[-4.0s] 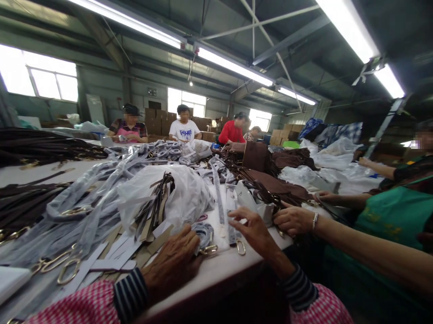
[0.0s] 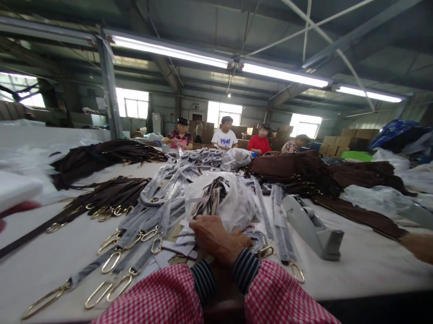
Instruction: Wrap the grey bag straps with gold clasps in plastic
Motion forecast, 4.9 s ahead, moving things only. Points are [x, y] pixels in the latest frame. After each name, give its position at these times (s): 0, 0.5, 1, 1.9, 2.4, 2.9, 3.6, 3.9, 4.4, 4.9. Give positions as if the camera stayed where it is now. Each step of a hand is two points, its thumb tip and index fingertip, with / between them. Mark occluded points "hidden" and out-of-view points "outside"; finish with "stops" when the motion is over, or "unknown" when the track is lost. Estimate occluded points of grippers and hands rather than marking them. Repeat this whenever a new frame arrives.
coiled grey strap with gold clasps: [257, 241] [246, 229] [252, 228] [256, 231] [259, 242] [254, 237] [254, 237] [255, 237] [253, 238] [251, 233]
tan and white band strip: [259, 225] [262, 222] [266, 250] [262, 255] hidden hidden hidden hidden hidden hidden
left hand: [262, 245]/[258, 240] [249, 231]/[248, 237] [249, 227]/[254, 232] [260, 234]/[257, 241] [256, 261]/[255, 261] [262, 258]/[256, 261] [251, 248]/[254, 239] [255, 247]/[252, 236] [261, 257]/[257, 252] [255, 260]/[249, 253]
right hand: [196, 230]/[194, 233] [254, 217]/[254, 224] [268, 254]/[271, 263] [264, 288]/[261, 249] [266, 265]/[262, 271] [262, 257]/[260, 259] [257, 254]/[260, 251] [258, 256]/[256, 252] [257, 251]/[258, 253] [261, 250]/[256, 254]

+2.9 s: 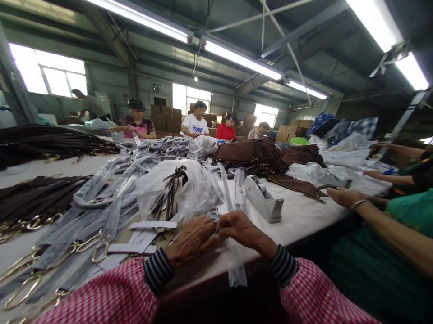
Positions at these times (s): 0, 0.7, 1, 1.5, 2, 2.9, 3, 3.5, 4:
left hand: [220, 236]/[215, 240] [210, 230]/[213, 220] [214, 227]/[211, 218] [220, 235]/[218, 231] [215, 239]/[211, 234] [215, 225]/[210, 227] [211, 226]/[209, 225] [211, 217]/[209, 220] [217, 221]/[215, 223]
right hand: [220, 234]/[219, 237] [216, 233]/[219, 230] [217, 235]/[216, 231] [216, 230]/[217, 232] [220, 229]/[216, 233] [220, 225]/[214, 224] [216, 229]/[212, 224] [214, 221]/[212, 219] [216, 222]/[215, 221]

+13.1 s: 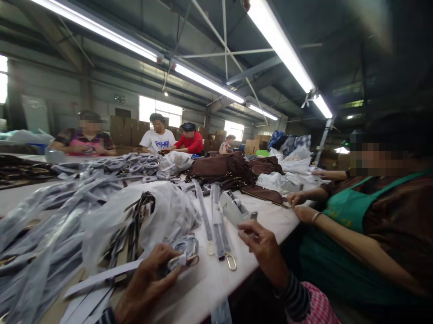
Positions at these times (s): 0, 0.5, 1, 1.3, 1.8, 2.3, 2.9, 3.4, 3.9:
coiled grey strap with gold clasps: [184, 251] [187, 247] [190, 243] [189, 242] [191, 246] [191, 246] [180, 244] stops
tan and white band strip: [177, 262] [180, 257] [180, 247] [179, 246] [182, 252] [182, 250] [179, 253] stops
left hand: [184, 262]/[185, 262] [187, 260]/[186, 255] [186, 249]/[186, 249] [186, 249]/[186, 250] [188, 253]/[187, 248] [188, 250]/[188, 249] [182, 256]/[185, 253] [180, 258]/[183, 255] [179, 252]/[179, 249]
right hand: [240, 229]/[238, 225] [249, 209]/[251, 212] [251, 210]/[252, 212] [251, 210]/[253, 212] [255, 219]/[257, 221] [240, 239]/[245, 244] [187, 251]/[192, 258] [184, 253]/[189, 257] [178, 248]/[188, 259]

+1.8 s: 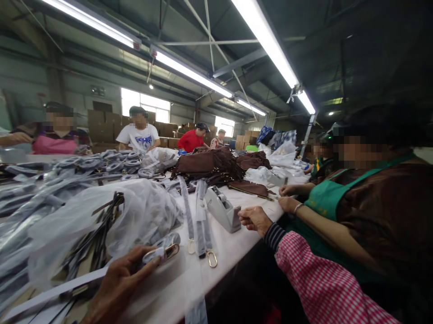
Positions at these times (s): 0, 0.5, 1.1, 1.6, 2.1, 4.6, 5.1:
coiled grey strap with gold clasps: [166, 248] [166, 247] [152, 247] [150, 245] [150, 247] hidden hidden
left hand: [161, 256]/[162, 249] [161, 253]/[164, 250] [154, 259]/[158, 255] [152, 261]/[156, 258] [151, 255]/[153, 251] [142, 290]/[143, 301] unknown
right hand: [237, 213]/[240, 215] [220, 235]/[225, 239] [158, 254]/[165, 260] [156, 256]/[163, 259] [150, 251]/[162, 261] [194, 211]/[201, 210] [179, 214]/[184, 214]

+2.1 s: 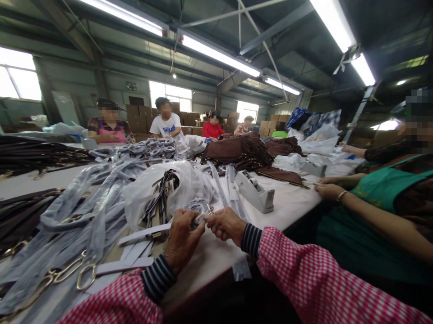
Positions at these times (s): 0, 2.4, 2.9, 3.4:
long plastic-sleeved grey strap with gold clasps: [218, 184] [218, 184] [220, 186] [227, 188]
left hand: [202, 220]/[201, 218] [200, 243]/[199, 251] unknown
right hand: [200, 217]/[209, 226] [228, 192]/[234, 191] [215, 193]/[219, 194] [219, 179]/[231, 179]

